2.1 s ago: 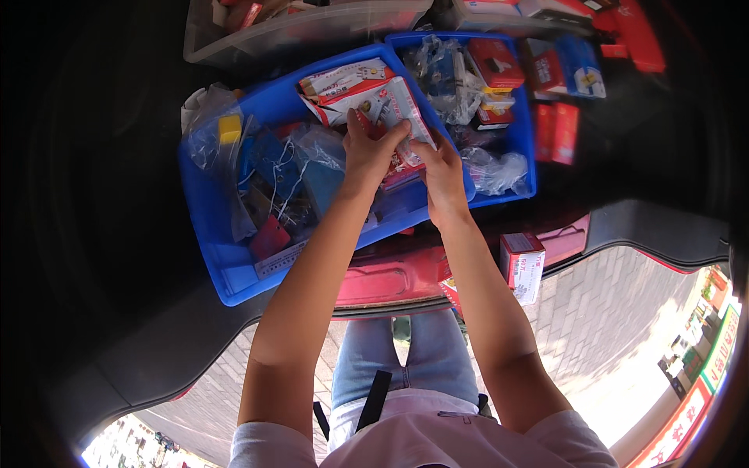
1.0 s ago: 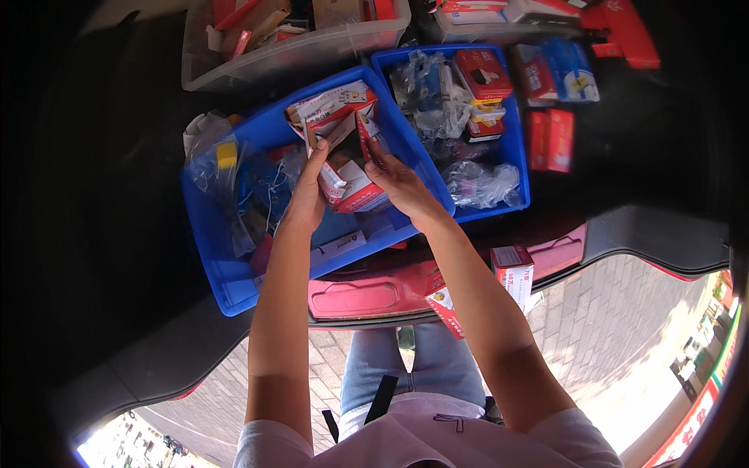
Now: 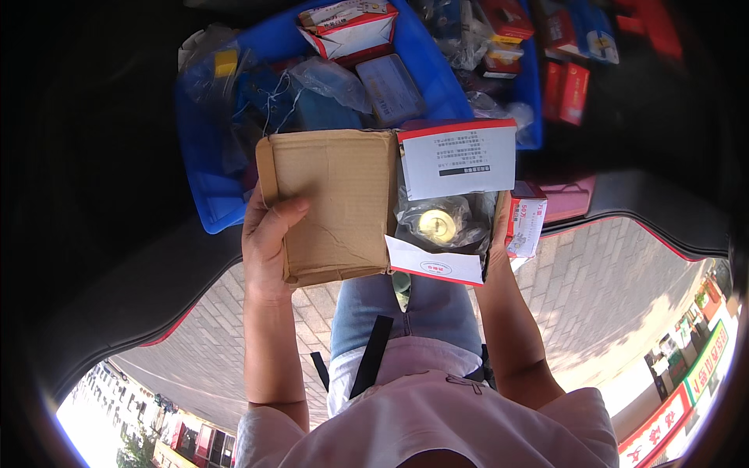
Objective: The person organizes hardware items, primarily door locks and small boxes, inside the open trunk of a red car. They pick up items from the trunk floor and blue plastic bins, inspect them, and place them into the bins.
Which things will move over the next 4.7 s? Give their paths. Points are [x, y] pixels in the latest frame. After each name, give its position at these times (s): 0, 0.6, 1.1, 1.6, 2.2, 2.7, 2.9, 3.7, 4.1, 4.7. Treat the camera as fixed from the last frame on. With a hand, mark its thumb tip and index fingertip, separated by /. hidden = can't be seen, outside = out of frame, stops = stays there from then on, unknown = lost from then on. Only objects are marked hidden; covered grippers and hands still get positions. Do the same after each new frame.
red and silver door lock box: [433, 205] [378, 226] [347, 258] [500, 232] [546, 258] [539, 247] [547, 247] [552, 248] [550, 253] [507, 208]
metal door lock in clear plastic bag: [440, 225] [393, 232] [357, 270] [498, 254] [533, 261] [539, 256] [526, 243] [488, 243] [491, 248] [474, 257]
left hand: [299, 203]/[286, 157] [379, 294]/[375, 296] [324, 291]/[315, 278] [456, 249]/[475, 200] [511, 279]/[529, 269] [517, 283]/[548, 272] [503, 261]/[521, 240] [475, 286]/[463, 255] [477, 288]/[463, 257] [457, 279]/[448, 259]
right hand: [504, 178]/[454, 164] [433, 221]/[427, 195] [381, 295]/[407, 239] [494, 276]/[519, 254] [567, 242]/[565, 252] [567, 254]/[561, 258] [569, 251]/[563, 255] [572, 249]/[570, 247] [552, 265]/[553, 266] [510, 232]/[505, 210]

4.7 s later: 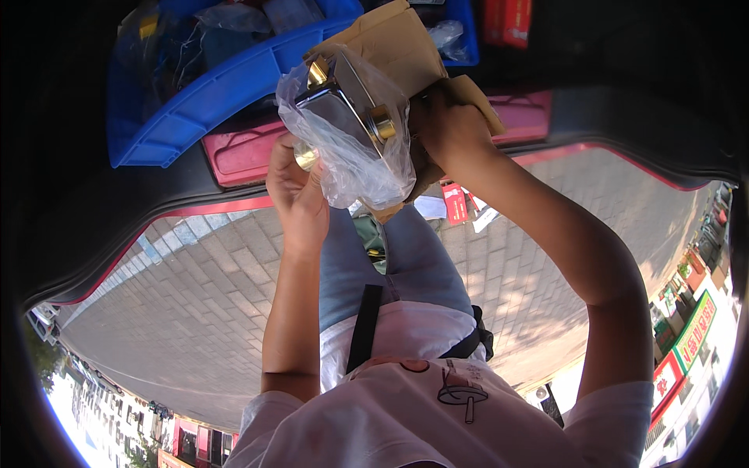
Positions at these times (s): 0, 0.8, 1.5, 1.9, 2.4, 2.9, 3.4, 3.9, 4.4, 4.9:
red and silver door lock box: [410, 88] [410, 88] [410, 88] [410, 88] [410, 88] [410, 88] [410, 88] [410, 88] [445, 93] [454, 58]
metal door lock in clear plastic bag: [348, 126] [382, 123] [355, 115] [335, 115] [328, 119] [337, 108] [333, 104] [345, 105] [377, 92] [468, 89]
bunch of keys and lock fittings: hidden hidden [501, 160] [445, 125] [415, 123] [457, 136] [495, 150] [493, 129] [490, 105] [490, 118]
left hand: [327, 158]/[312, 134] [358, 157]/[338, 125] [334, 142]/[318, 115] [312, 148]/[303, 112] [311, 143]/[306, 120] [316, 138]/[309, 106] [312, 132]/[311, 103] [322, 134]/[321, 102] [350, 114]/[338, 83] [435, 124]/[445, 104]
right hand: [430, 126]/[418, 100] [422, 122]/[416, 115] [528, 108]/[515, 124] [437, 120]/[435, 118] [432, 121]/[426, 80] [428, 129]/[430, 129] [418, 119]/[417, 109] [413, 102]/[422, 93] [500, 84]/[479, 83] [503, 105]/[496, 111]

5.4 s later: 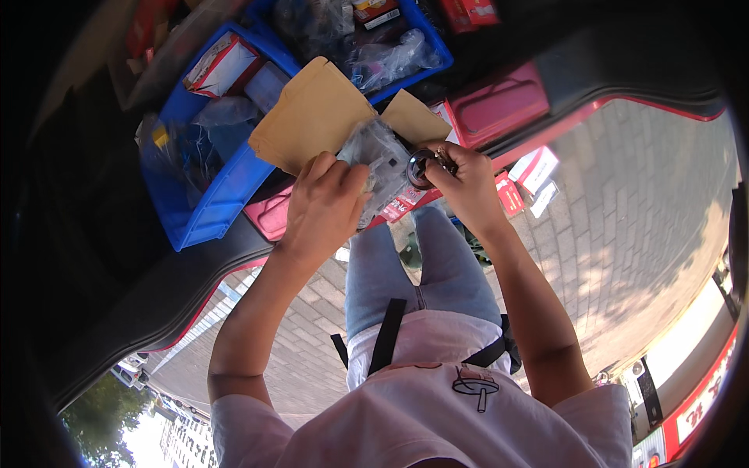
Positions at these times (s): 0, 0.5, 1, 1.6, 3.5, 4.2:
red and silver door lock box: [363, 135] [355, 143] [343, 157] [325, 173] [346, 182] [332, 190]
metal door lock in clear plastic bag: [374, 164] [381, 148] [368, 156] [343, 171] [349, 194] [339, 201]
bunch of keys and lock fittings: [428, 167] [425, 190] [428, 182] [340, 210] [368, 166] [355, 181]
left hand: [364, 195]/[364, 173] [373, 188]/[377, 176] [369, 194]/[379, 155] [370, 210]/[365, 186] [333, 205]/[296, 180] [304, 210]/[275, 180]
right hand: [431, 166]/[423, 157] [430, 186]/[421, 168] [426, 177]/[432, 180] [336, 210]/[348, 189] [393, 188]/[392, 181] [389, 174]/[382, 154]

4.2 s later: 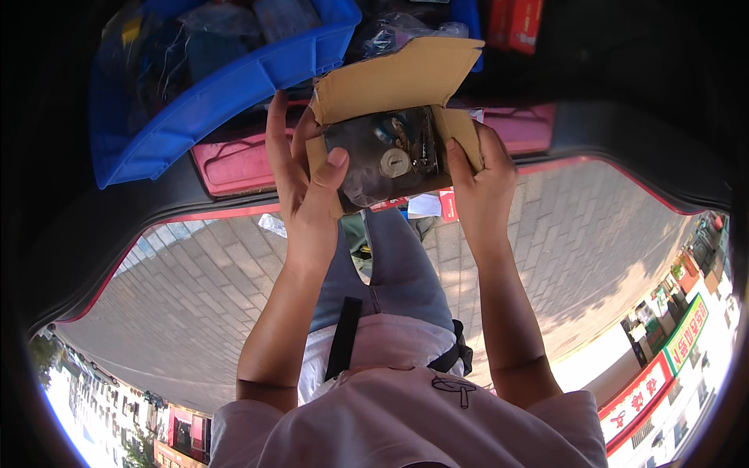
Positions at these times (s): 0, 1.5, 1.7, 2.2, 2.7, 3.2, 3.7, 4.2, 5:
red and silver door lock box: [392, 140] [423, 155] [414, 153] [437, 126] [445, 124] [437, 130] [429, 122] [420, 126] [407, 132]
left hand: [344, 153]/[291, 96] [388, 186]/[404, 141] [384, 220]/[394, 135] [409, 155]/[457, 92] [423, 166]/[475, 115] [439, 181]/[466, 128] [408, 169]/[437, 136] [395, 192]/[431, 149] [388, 187]/[414, 84]
right hand: [445, 148]/[450, 123] [427, 185]/[436, 141] [427, 192]/[446, 128] [457, 167]/[472, 119] [465, 166]/[479, 120] [463, 141]/[462, 112] [465, 137]/[458, 108] [460, 147]/[471, 103] [417, 176]/[416, 124]

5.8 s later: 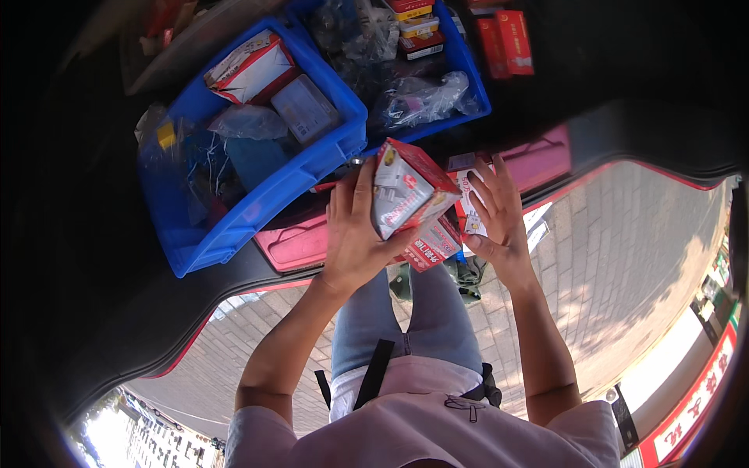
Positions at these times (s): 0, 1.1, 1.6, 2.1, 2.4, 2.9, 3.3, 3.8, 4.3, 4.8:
red and silver door lock box: [410, 190] [355, 278] [494, 260] [519, 192] [526, 189] [540, 194] [539, 186] [539, 176] stops
red and silver door lock box: [431, 243] [431, 243] [431, 243] [426, 218] [433, 213] [446, 226] [437, 201] stops
white and red lock box: [470, 193] [470, 193] [470, 193] [479, 198] [488, 200] [497, 211] [493, 185] stops
worn red lock box: [250, 68] [250, 68] [250, 68] [250, 68] [250, 68] [250, 68] [265, 72] [288, 81] [285, 97] [458, 235]
left hand: [415, 234]/[374, 161] [362, 334]/[305, 267] [500, 311]/[462, 223] [445, 220]/[417, 196] [451, 219]/[409, 191] [415, 227]/[371, 193] [228, 162]/[211, 145] [246, 96]/[229, 82] [233, 141]/[196, 101] [451, 324]/[409, 224]
right hand: [456, 247]/[484, 164] [338, 299]/[392, 238] [518, 301]/[520, 248] [544, 183]/[545, 161] [560, 181]/[561, 161] [556, 170]/[568, 134] [261, 88]/[231, 61] [274, 100]/[244, 74] [272, 68]/[280, 72] [525, 210]/[490, 182]

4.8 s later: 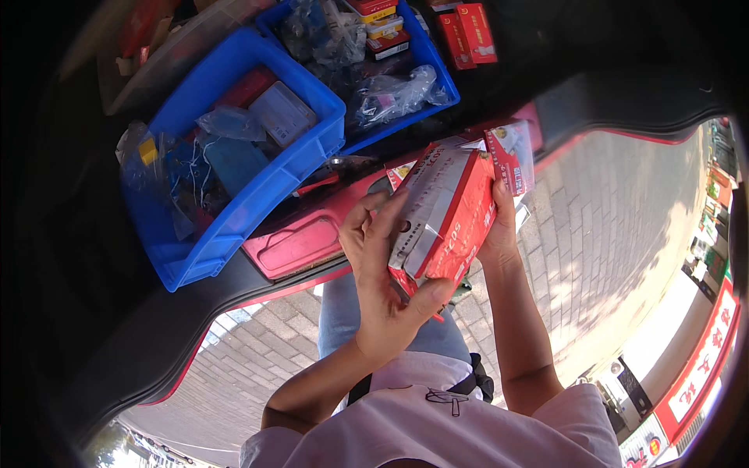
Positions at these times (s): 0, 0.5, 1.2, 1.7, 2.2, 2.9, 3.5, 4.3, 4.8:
worn red lock box: [442, 216] [525, 196] [532, 160] [522, 158] [517, 158] [527, 172] [481, 209] [477, 171] [477, 171]
clear plastic bag of small metal parts: [232, 124] [232, 124] [232, 124] [232, 124] [232, 124] [232, 124] [232, 124] [227, 131] [208, 199]
left hand: [453, 291]/[396, 198] [542, 218]/[512, 178] [536, 190]/[510, 144] [532, 207]/[521, 155] [518, 216]/[504, 166] [520, 220]/[500, 167] [469, 266]/[434, 219] [195, 213]/[185, 196] [171, 204]/[169, 187]
right hand: [504, 178]/[466, 159] [577, 176]/[566, 154] [598, 178]/[578, 141] [562, 173]/[568, 131] [513, 166]/[535, 136] [552, 186]/[549, 169] [487, 227]/[506, 197] [224, 151]/[216, 112] [201, 200]/[205, 194]

